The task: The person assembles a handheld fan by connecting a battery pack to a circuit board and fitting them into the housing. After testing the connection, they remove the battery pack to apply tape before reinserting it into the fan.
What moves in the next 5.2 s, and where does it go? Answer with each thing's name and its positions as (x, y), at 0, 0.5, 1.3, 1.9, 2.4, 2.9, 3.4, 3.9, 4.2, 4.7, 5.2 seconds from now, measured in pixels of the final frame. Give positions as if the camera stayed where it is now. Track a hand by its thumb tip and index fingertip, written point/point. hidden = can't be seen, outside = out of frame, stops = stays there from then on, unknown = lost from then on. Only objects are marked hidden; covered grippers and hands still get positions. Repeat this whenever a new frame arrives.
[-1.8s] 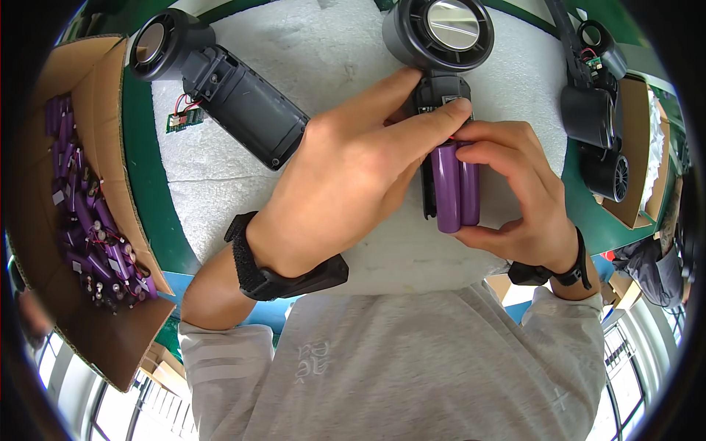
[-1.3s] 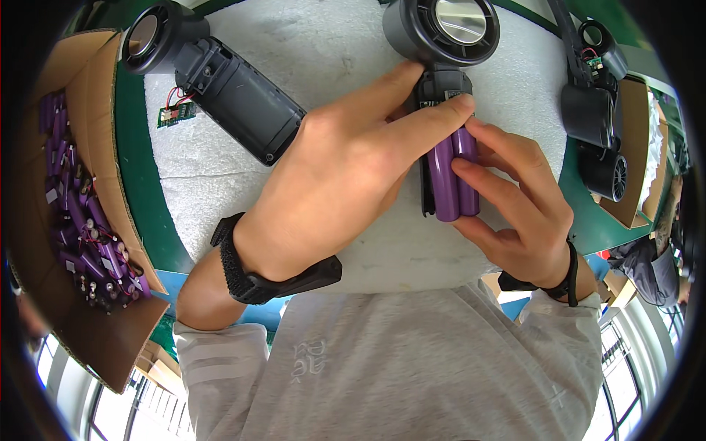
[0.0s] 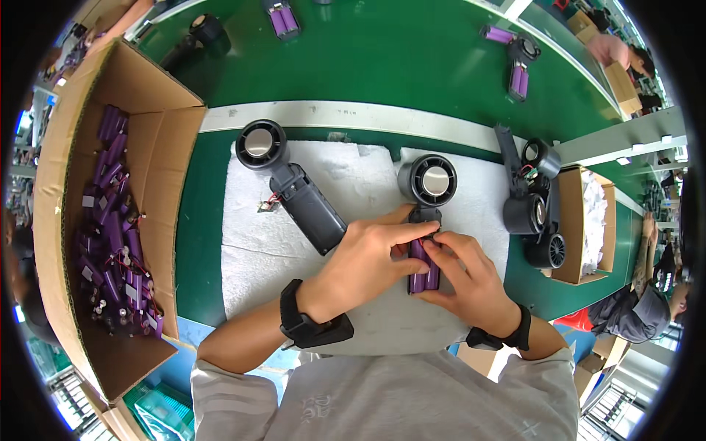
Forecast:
black handheld fan housing: (426, 217) (521, 65) (521, 65) (521, 65) (521, 65) (521, 65) hidden hidden hidden hidden hidden
purple battery pack: (424, 268) (516, 75) (516, 75) (516, 75) (516, 75) (516, 75) hidden hidden hidden hidden hidden
black handheld fan housing: hidden outside outside (442, 75) (452, 219) (446, 221) (460, 220) (449, 218) (453, 217) (453, 222) (449, 223)
purple battery pack: hidden hidden hidden hidden hidden (97, 211) (455, 258) (478, 233) (476, 266) (466, 276) (496, 248)
small green circuit board: hidden hidden hidden (434, 82) (433, 234) (424, 238) (424, 235) (424, 232) (431, 239) (431, 229) (433, 227)
left hand: (418, 266)/(434, 225) (429, 241)/(436, 189) (454, 290)/(422, 286) (453, 295)/(415, 282) (136, 205)/(114, 191) (113, 209)/(102, 193) (468, 262)/(475, 206) (429, 253)/(434, 219) (424, 257)/(437, 221) (411, 250)/(440, 247) (420, 257)/(437, 242)
right hand: (424, 295)/(425, 248) (459, 177)/(477, 137) outside (408, 38)/(437, 20) (443, 204)/(469, 165) (461, 210)/(476, 173) (453, 251)/(471, 236) (453, 225)/(473, 223) (449, 243)/(468, 241) (449, 253)/(460, 253) (468, 247)/(474, 243)

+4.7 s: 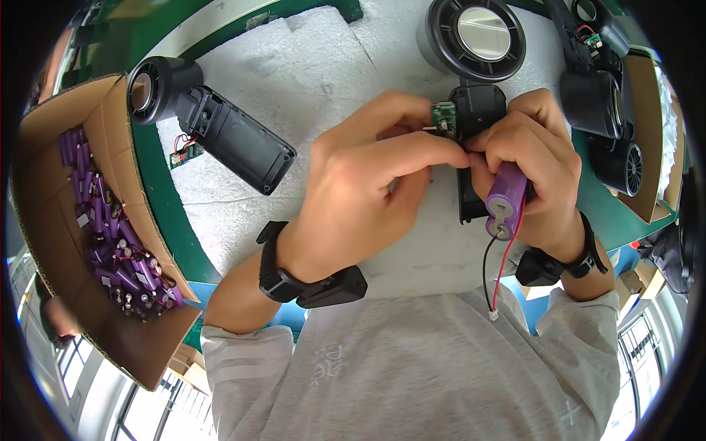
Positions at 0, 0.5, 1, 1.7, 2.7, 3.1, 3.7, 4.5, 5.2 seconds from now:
black handheld fan housing: (479, 108) (472, 110) (469, 117) (470, 120) (474, 120) (474, 120) (474, 120) (467, 115) (468, 114)
purple battery pack: (506, 198) (556, 165) (533, 166) hidden (540, 185) (538, 181) (525, 186) (510, 199) (509, 197)
small green circuit board: (445, 119) (448, 116) (442, 127) (450, 134) (443, 135) (452, 127) (461, 128) (477, 133) (483, 131)
left hand: (416, 156)/(459, 152) (432, 166)/(454, 144) (436, 176)/(434, 163) (453, 171)/(463, 156) (443, 171)/(464, 110) (440, 166)/(455, 104) (442, 163)/(450, 102) (432, 157)/(464, 110) (434, 154)/(463, 126)
right hand: (479, 157)/(495, 162) (507, 160)/(518, 147) (568, 118)/(515, 125) (454, 214)/(481, 170) (482, 162)/(482, 151) (481, 166)/(482, 159) (485, 168)/(484, 165) (472, 154)/(484, 115) (480, 153)/(472, 102)

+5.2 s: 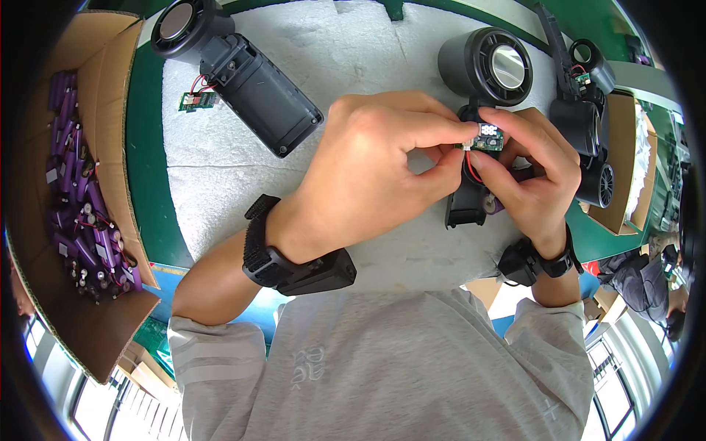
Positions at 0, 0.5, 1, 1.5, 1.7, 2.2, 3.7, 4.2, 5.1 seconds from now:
black handheld fan housing: (477, 119) (475, 119) (472, 122) (470, 124) (470, 123) (466, 122) (454, 103) (444, 111) (446, 105)
purple battery pack: (502, 196) (498, 198) (495, 201) (501, 199) (502, 200) (496, 194) (509, 187) (497, 159) (486, 147)
small green circuit board: (483, 138) (481, 143) (476, 132) (477, 133) (473, 143) (467, 140) (459, 118) (442, 129) (444, 121)
left hand: (440, 150)/(473, 127) (440, 153)/(472, 137) (441, 152)/(478, 115) (446, 160)/(479, 110) (446, 160)/(477, 110) (443, 153)/(464, 112) (426, 127)/(465, 110) (416, 144)/(453, 115) (421, 138)/(457, 110)
right hand: (477, 157)/(481, 110) (475, 160)/(479, 119) (473, 151)/(481, 124) (479, 145)/(485, 121) (480, 152)/(479, 128) (477, 143)/(476, 125) (488, 223)/(485, 132) (505, 161)/(508, 136) (504, 170)/(513, 172)

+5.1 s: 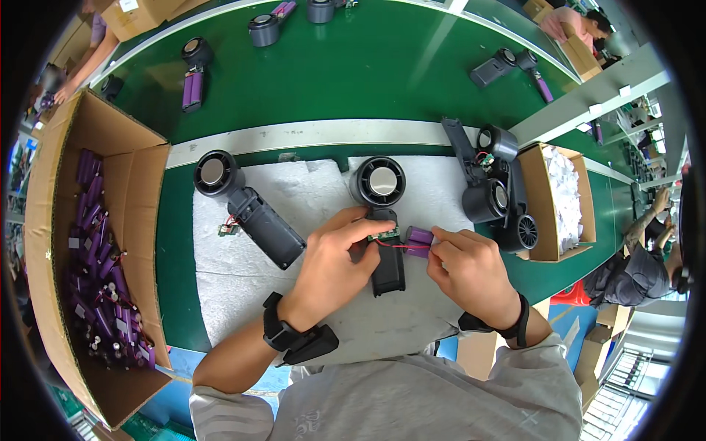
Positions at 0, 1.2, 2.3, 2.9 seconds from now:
black handheld fan housing: hidden hidden outside (261, 8)
small green circuit board: (384, 234) (380, 232) (400, 234) hidden
left hand: (371, 248)/(390, 224) (365, 248)/(384, 223) (387, 242)/(403, 221) (385, 244)/(402, 225)
right hand: (438, 255)/(444, 253) (436, 257)/(441, 249) (389, 3)/outside (256, 27)/(253, 2)

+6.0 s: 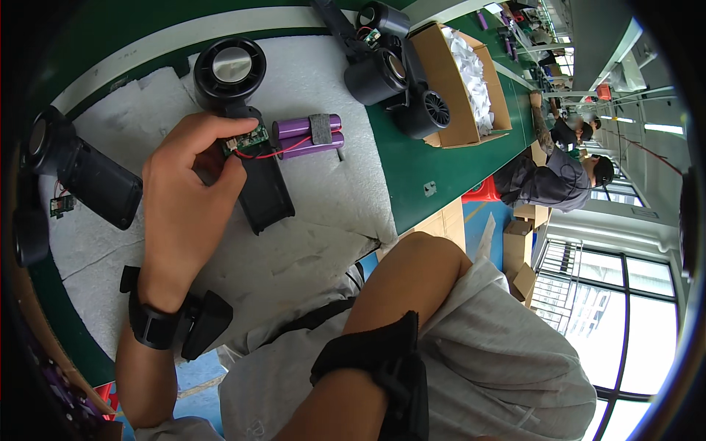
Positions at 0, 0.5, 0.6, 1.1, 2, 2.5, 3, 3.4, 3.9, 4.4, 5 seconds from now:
black handheld fan housing: (245, 130) (233, 129) (237, 127) (226, 98) (221, 86) (213, 99) (210, 105) (209, 109) (194, 90) (209, 108) hidden
purple battery pack: (309, 136) (309, 136) (309, 136) (330, 177) (295, 194) (268, 187) (269, 178) (251, 168) (232, 153) (245, 178) outside
left hand: (232, 161)/(249, 124) (241, 166)/(255, 128) (239, 165)/(257, 127) (234, 168)/(250, 123) (237, 177)/(254, 129) (232, 178)/(254, 129) (233, 173)/(255, 125) (246, 175)/(258, 123) (264, 192)/(261, 123) (266, 194)/(262, 129) (189, 141)/(160, 76)

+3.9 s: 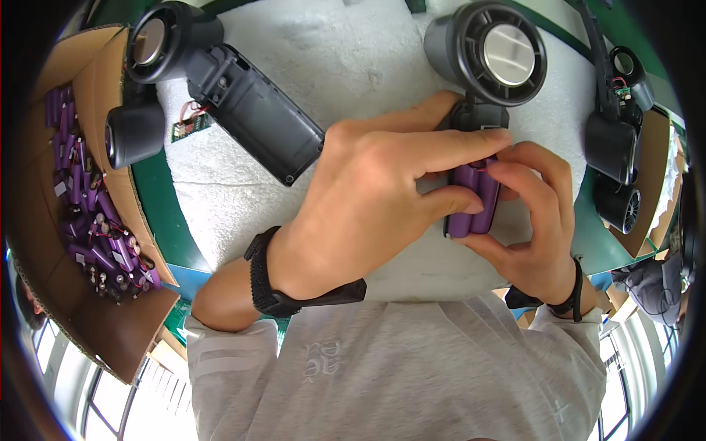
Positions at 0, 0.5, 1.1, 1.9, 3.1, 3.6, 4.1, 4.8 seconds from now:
black handheld fan housing: (481, 119) (489, 160) hidden hidden hidden hidden hidden hidden
purple battery pack: (472, 198) (470, 235) hidden hidden hidden hidden hidden hidden
black handheld fan housing: (216, 79) (216, 79) (216, 79) (216, 79) (332, 68) (489, 120) stops
purple battery pack: hidden hidden hidden hidden (529, 143) (556, 178) (525, 184) (527, 178)
small green circuit board: (191, 126) (191, 126) (191, 126) (191, 126) (290, 95) (434, 129) (457, 156) (456, 163)
left hand: (458, 202)/(498, 139) (458, 202)/(493, 142) (430, 157)/(433, 60) (104, 170)/(95, 161) (334, 98)/(314, 16) (442, 150)/(465, 96) (431, 162)/(467, 147) (423, 166)/(465, 167)
right hand: (462, 236)/(485, 184) (465, 228)/(477, 173) (491, 100)/(501, 33) (482, 145)/(478, 126) (545, 143)/(535, 93) (521, 158)/(519, 123) (477, 161)/(484, 146) (482, 169)/(486, 165)

